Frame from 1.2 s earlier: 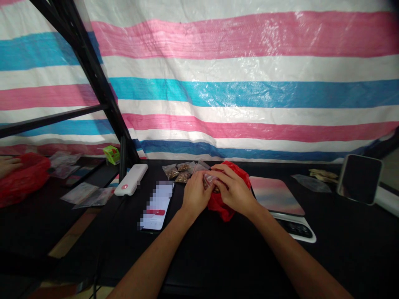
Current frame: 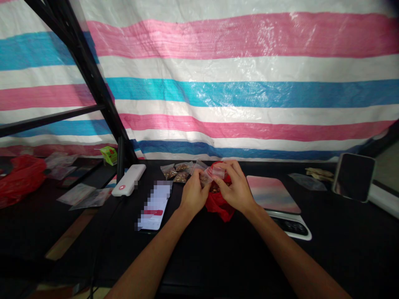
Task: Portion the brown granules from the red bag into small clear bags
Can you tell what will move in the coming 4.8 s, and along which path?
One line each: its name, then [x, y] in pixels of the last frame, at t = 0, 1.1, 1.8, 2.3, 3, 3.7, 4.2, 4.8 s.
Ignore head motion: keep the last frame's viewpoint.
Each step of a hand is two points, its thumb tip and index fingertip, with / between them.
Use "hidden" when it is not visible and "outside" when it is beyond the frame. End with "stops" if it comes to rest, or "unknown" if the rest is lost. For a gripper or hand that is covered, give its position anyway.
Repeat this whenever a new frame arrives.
small clear zip bag: [204, 178] [199, 173] [197, 174] [202, 180] [197, 178] [196, 179] [196, 179] [203, 179]
small clear scoop cup: [217, 173] [218, 185] [219, 178] [209, 178] [218, 181] [216, 184] [218, 185] [215, 175]
left hand: [210, 180]/[206, 176] [208, 187]/[202, 173] [203, 178]/[202, 175] [210, 181]/[209, 177] [202, 177]/[199, 179] [207, 182]/[206, 178] stops
right hand: [217, 176]/[215, 167] [219, 189]/[210, 180] [215, 183]/[212, 177] [215, 181]/[204, 173] [222, 184]/[214, 180] [218, 189]/[216, 183] [217, 187]/[218, 183] [216, 178]/[214, 173]

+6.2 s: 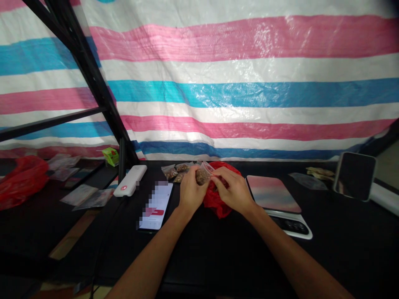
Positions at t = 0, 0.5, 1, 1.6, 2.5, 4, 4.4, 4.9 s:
red plastic bag of granules: [219, 194] [219, 194] [222, 188] [225, 185] [227, 189] stops
small clear zip bag: [203, 174] [206, 173] [241, 170] [277, 192] [277, 192] [272, 187] [270, 181] [271, 176]
left hand: [209, 177]/[202, 170] [213, 179]/[210, 169] [207, 196]/[215, 175] [208, 192]/[213, 174] [209, 200]/[221, 180] [208, 186]/[215, 177] [208, 185]/[215, 177] [206, 183]/[213, 176]
right hand: [213, 177]/[210, 178] [213, 172]/[211, 167] [242, 158]/[240, 158] [282, 169]/[270, 164] [291, 170]/[281, 169] [263, 195]/[260, 176] [262, 184]/[259, 171] [264, 179]/[263, 164]

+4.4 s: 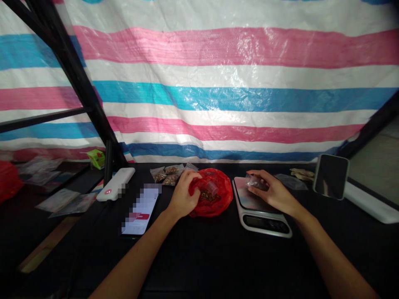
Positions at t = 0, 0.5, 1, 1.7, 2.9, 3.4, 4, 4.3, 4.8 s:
red plastic bag of granules: [211, 193] [211, 192] [214, 195] [210, 204] stops
small clear zip bag: [257, 184] [257, 178] [237, 176] [199, 181] [197, 182] [199, 184] stops
left hand: [197, 188]/[203, 180] [194, 186]/[201, 179] [200, 187]/[205, 184] [198, 187]/[205, 175] [206, 183]/[206, 179] [202, 180]/[204, 179] [200, 177]/[201, 179] stops
right hand: [249, 186]/[247, 173] [250, 181]/[250, 167] [234, 180]/[235, 165] [205, 174]/[205, 164] [206, 177]/[202, 168] [204, 173]/[212, 158] [204, 176]/[209, 160] [202, 175]/[206, 162] [199, 178]/[205, 161]

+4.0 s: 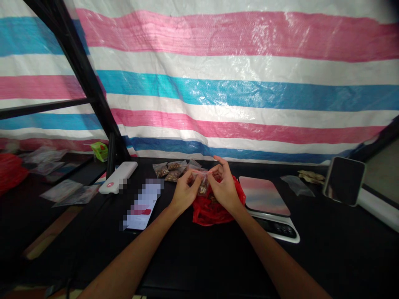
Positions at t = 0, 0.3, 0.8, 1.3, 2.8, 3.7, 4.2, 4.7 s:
red plastic bag of granules: [214, 206] [214, 206] [214, 206] [214, 206] [214, 206] [224, 199] [223, 198] [219, 196]
small clear zip bag: [202, 183] [203, 184] [202, 184] [201, 182] [177, 177] stops
small clear zip bag: [297, 185] [297, 185] [297, 185] [297, 185] [245, 167] [201, 181] [199, 178] [192, 173]
left hand: [203, 175]/[204, 176] [203, 174]/[204, 176] [201, 174]/[202, 175] [199, 173]/[200, 174] [208, 180]/[210, 176] [211, 197]/[206, 182] [212, 188]/[204, 174] [208, 181]/[195, 170]
right hand: [207, 173]/[214, 158] [206, 173]/[210, 159] [203, 175]/[210, 159] [202, 174]/[207, 159] [247, 166]/[251, 158] [231, 190]/[217, 184] [230, 193]/[216, 185] [226, 193]/[216, 185]

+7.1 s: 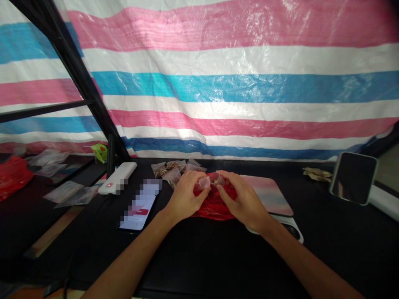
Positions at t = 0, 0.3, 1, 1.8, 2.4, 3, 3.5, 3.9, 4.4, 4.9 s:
red plastic bag of granules: [215, 201] [215, 201] [215, 201] [215, 201] [215, 201] [215, 201] [205, 205] [208, 200] stops
small clear zip bag: [203, 183] [203, 185] [208, 188] [209, 190] [189, 174] [200, 183] [196, 179] [198, 179] [203, 188] [208, 193]
small clear scoop cup: [218, 180] [215, 185] [216, 186] [216, 187] [217, 191] [216, 192] [216, 193] [218, 186] [214, 185] [214, 187]
left hand: [208, 188]/[209, 179] [205, 188]/[208, 178] [218, 197]/[213, 188] [220, 200]/[220, 181] [195, 172]/[191, 175] [200, 190]/[198, 186] [203, 187]/[200, 180] [195, 184]/[199, 178] [204, 193]/[207, 182] [219, 199]/[216, 184]
right hand: [220, 187]/[216, 175] [215, 193]/[214, 180] [216, 191]/[211, 180] [218, 194]/[212, 179] [225, 191]/[216, 186] [223, 197]/[214, 191] [220, 199]/[210, 187] [220, 190]/[217, 182] [218, 191]/[210, 180] [223, 191]/[211, 183]

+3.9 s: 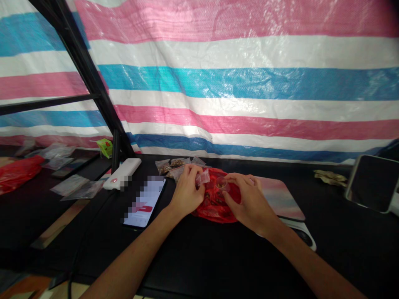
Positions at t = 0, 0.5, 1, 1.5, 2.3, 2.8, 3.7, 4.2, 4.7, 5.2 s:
small clear zip bag: [203, 178] [208, 187] [213, 192] [204, 181] [199, 181] [197, 180] [199, 181] [199, 183] [198, 181] [203, 183]
small clear scoop cup: [224, 185] [220, 185] [220, 187] [225, 182] [219, 193] [219, 192] [215, 197] [217, 194] [219, 195] [219, 185]
left hand: [200, 183]/[204, 177] [209, 192]/[212, 181] [225, 199]/[222, 184] [207, 180]/[207, 172] [207, 187]/[202, 180] [207, 191]/[200, 174] [206, 187]/[203, 173] [205, 195]/[208, 174] [207, 195]/[208, 172] [206, 189]/[205, 176]
right hand: [226, 190]/[223, 182] [224, 191]/[216, 179] [230, 191]/[218, 183] [228, 189]/[227, 178] [226, 200]/[220, 192] [224, 197]/[222, 189] [221, 203]/[218, 195] [222, 201]/[221, 194] [223, 199]/[224, 195] [224, 191]/[223, 183]

